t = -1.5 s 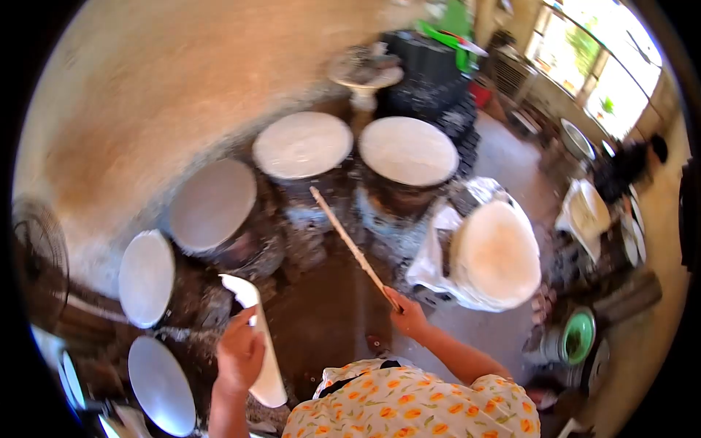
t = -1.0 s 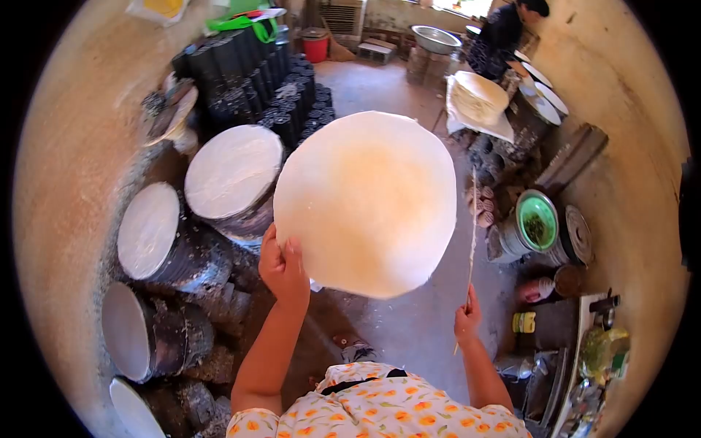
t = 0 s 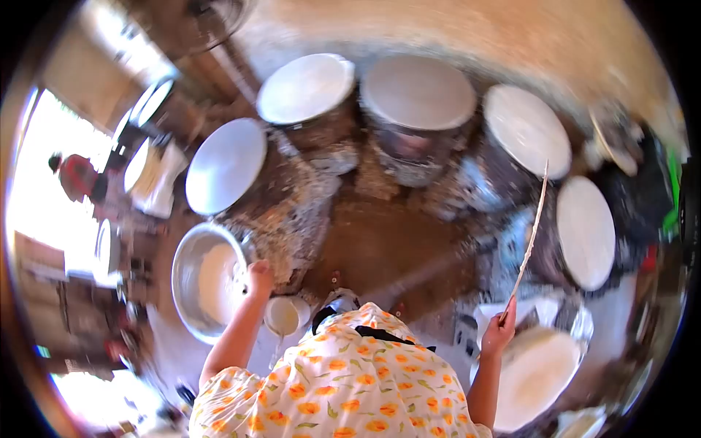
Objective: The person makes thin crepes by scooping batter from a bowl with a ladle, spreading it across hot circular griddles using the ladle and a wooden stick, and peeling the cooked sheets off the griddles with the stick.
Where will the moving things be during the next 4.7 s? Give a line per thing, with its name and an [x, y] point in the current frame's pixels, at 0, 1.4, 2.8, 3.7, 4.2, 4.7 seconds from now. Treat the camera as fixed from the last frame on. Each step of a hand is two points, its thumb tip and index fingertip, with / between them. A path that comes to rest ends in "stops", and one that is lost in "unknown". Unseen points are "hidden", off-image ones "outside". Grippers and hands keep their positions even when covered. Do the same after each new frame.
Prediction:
long wooden stick: [528, 250] [247, 164] [225, 201] [464, 98] [454, 99] [433, 77]
ladle with wooden handle: [243, 280] [159, 278] [158, 246] [423, 57] [406, 33] [387, 45]
left hand: [270, 268]/[270, 263] [168, 293]/[170, 289] [163, 270]/[167, 268] [411, 82]/[410, 83] [377, 55]/[385, 40] [368, 66]/[374, 64]
right hand: [499, 318]/[512, 299] [294, 202]/[280, 187] [280, 222]/[257, 212] [478, 157]/[478, 131] [461, 173]/[464, 148] [441, 117]/[442, 100]

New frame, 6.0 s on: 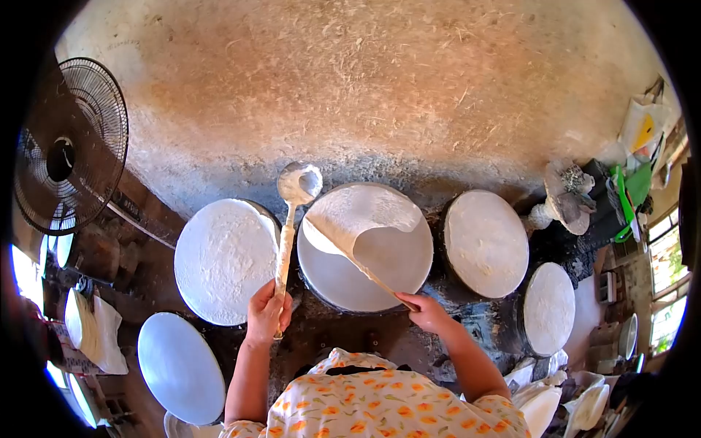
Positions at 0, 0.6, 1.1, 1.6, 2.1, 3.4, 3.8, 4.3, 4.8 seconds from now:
long wooden stick: [361, 266] [377, 249] [373, 237] [370, 257] [386, 285] [418, 303] [414, 298] [425, 263] [423, 242]
ladle with wooden handle: [287, 241] [280, 260] [292, 270] [306, 284] [316, 300] [280, 331] [292, 317] [293, 309] [286, 317]
left hand: [281, 294]/[287, 299] [284, 315]/[290, 317] [300, 324]/[306, 323] [315, 336]/[320, 332] [319, 352]/[324, 342] [274, 376]/[281, 373] [288, 366]/[294, 368] [294, 361]/[301, 363] [289, 370]/[295, 373]
right hand: [412, 307]/[399, 287] [429, 284]/[415, 269] [426, 275]/[410, 261] [427, 278]/[411, 266] [443, 302]/[430, 291] [422, 360]/[421, 344] [436, 353]/[434, 340] [446, 306]/[440, 293] [437, 288]/[433, 268]

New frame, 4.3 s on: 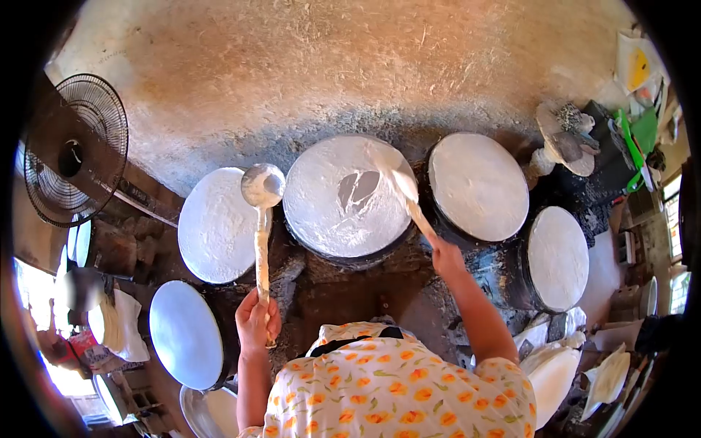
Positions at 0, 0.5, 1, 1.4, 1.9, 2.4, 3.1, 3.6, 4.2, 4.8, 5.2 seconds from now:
long wooden stick: [410, 205] [403, 182] [385, 212] [375, 216] [371, 212] [359, 244] [365, 242] [342, 253] [266, 231] [229, 291] [215, 296]
ladle with wooden handle: [262, 244] [254, 253] [274, 245] [290, 246] [280, 237] [308, 263] [262, 267] [202, 269] [176, 434] [241, 426] [227, 426]
left hand: [264, 298]/[270, 300] [259, 307]/[265, 310] [271, 301]/[278, 298] [281, 299]/[287, 301] [274, 276]/[279, 281] [300, 294]/[304, 299] [254, 316]/[266, 307] [200, 321]/[212, 305] outside [244, 428]/[245, 431] [229, 430]/[230, 430]
right hand: [436, 250]/[428, 236] [423, 231]/[417, 209] [412, 260]/[402, 237] [408, 269]/[397, 246] [415, 257]/[404, 236] [396, 304]/[388, 279] [407, 301]/[395, 277] [400, 299]/[384, 278] [325, 266]/[303, 249] [270, 318]/[247, 302] [265, 327]/[242, 312]

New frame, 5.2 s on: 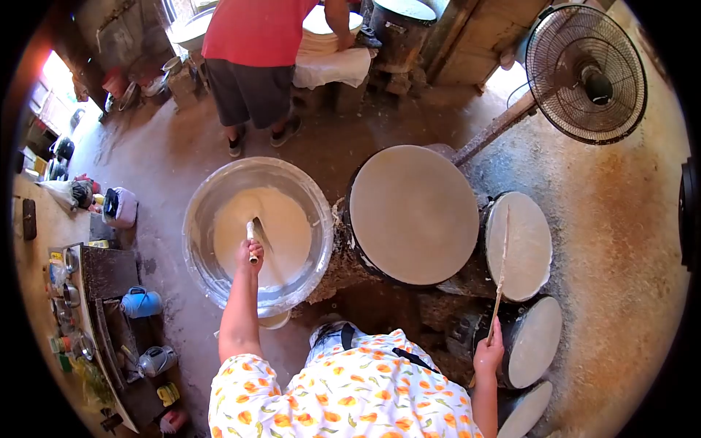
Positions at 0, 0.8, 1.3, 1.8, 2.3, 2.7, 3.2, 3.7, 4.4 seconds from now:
long wooden stick: [501, 281] [448, 221] [414, 231] [422, 220] [471, 262] [472, 256] [459, 221] [458, 243] [435, 209]
ladle with wooden handle: [253, 235] [198, 292] [220, 302] [378, 236] [450, 229] [464, 170] [436, 185] [400, 187] [357, 196]
left hand: [248, 238]/[248, 240] [208, 332]/[209, 327] [224, 340]/[228, 335] [360, 299]/[366, 289] [429, 266]/[432, 257] [420, 218]/[434, 192] [408, 238]/[415, 222] [362, 240]/[376, 230] [334, 253]/[343, 248]
right hand: [487, 340]/[497, 317] [464, 292]/[464, 268] [448, 297]/[444, 275] [458, 300]/[456, 282] [472, 330]/[476, 308] [470, 337]/[477, 316] [460, 283]/[463, 259] [449, 296]/[456, 273] [446, 272]/[445, 249]

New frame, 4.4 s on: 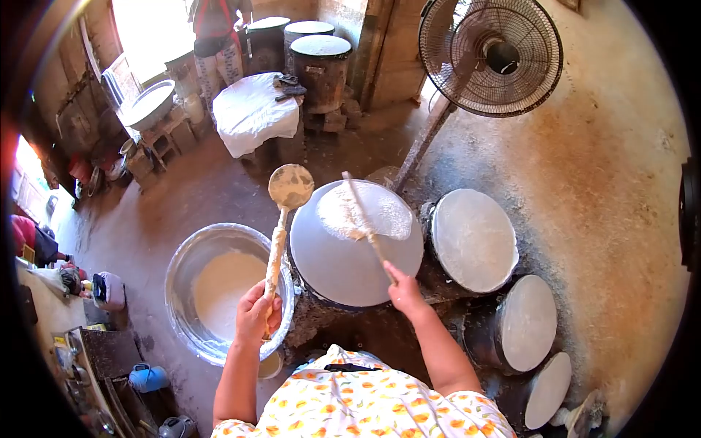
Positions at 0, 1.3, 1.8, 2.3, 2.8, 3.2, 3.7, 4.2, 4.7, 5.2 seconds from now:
long wooden stick: [370, 232] [372, 228] [355, 254] [374, 283] [350, 298] [323, 296] [399, 296] [409, 275] [407, 233] [380, 247]
ladle with wooden handle: [278, 241] [267, 270] [262, 288] [255, 305] [215, 301] [207, 306] [229, 296] [242, 296] [221, 319] [191, 321]
left hand: [270, 293]/[278, 287] [276, 325]/[278, 317] [274, 342]/[276, 335] [261, 363]/[267, 347] [217, 354]/[225, 340] [206, 357]/[212, 345] [221, 347]/[230, 335] [237, 350]/[244, 336] [219, 366]/[228, 352] [200, 380]/[211, 361]
right hand: [397, 286]/[390, 266] [419, 273]/[404, 256] [418, 278]/[398, 265] [438, 303]/[419, 292] [390, 351]/[377, 340] [356, 357]/[344, 342] [402, 357]/[400, 339] [420, 335]/[415, 319] [424, 280]/[418, 266] [409, 299]/[406, 277]

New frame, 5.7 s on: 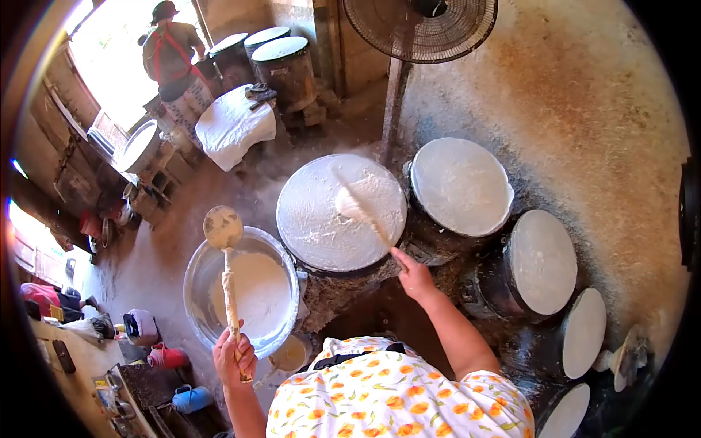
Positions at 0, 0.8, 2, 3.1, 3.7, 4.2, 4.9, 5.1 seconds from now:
long wooden stick: [369, 217] [358, 226] [338, 268] [506, 276] [494, 288] [488, 292] [512, 359] [519, 405]
ladle with wooden handle: [229, 285] [273, 255] [212, 305] [287, 325] hidden hidden hidden hidden
thin round crepe: [461, 186] [461, 186] [461, 186] [461, 186] [465, 186] [455, 171] [485, 211] [509, 343]
left hand: [230, 336]/[239, 323] [270, 298]/[273, 302] [214, 356]/[227, 341] [302, 318]/[309, 319] [455, 232]/[450, 223] [476, 201]/[475, 203] [528, 208]/[538, 207] [561, 349]/[562, 351]
right hand: [403, 272]/[395, 249] [402, 268]/[388, 248] [385, 309]/[373, 288] [497, 319]/[507, 294] [500, 344]/[502, 321] [484, 363]/[493, 342] [481, 398]/[500, 387] outside/[484, 434]

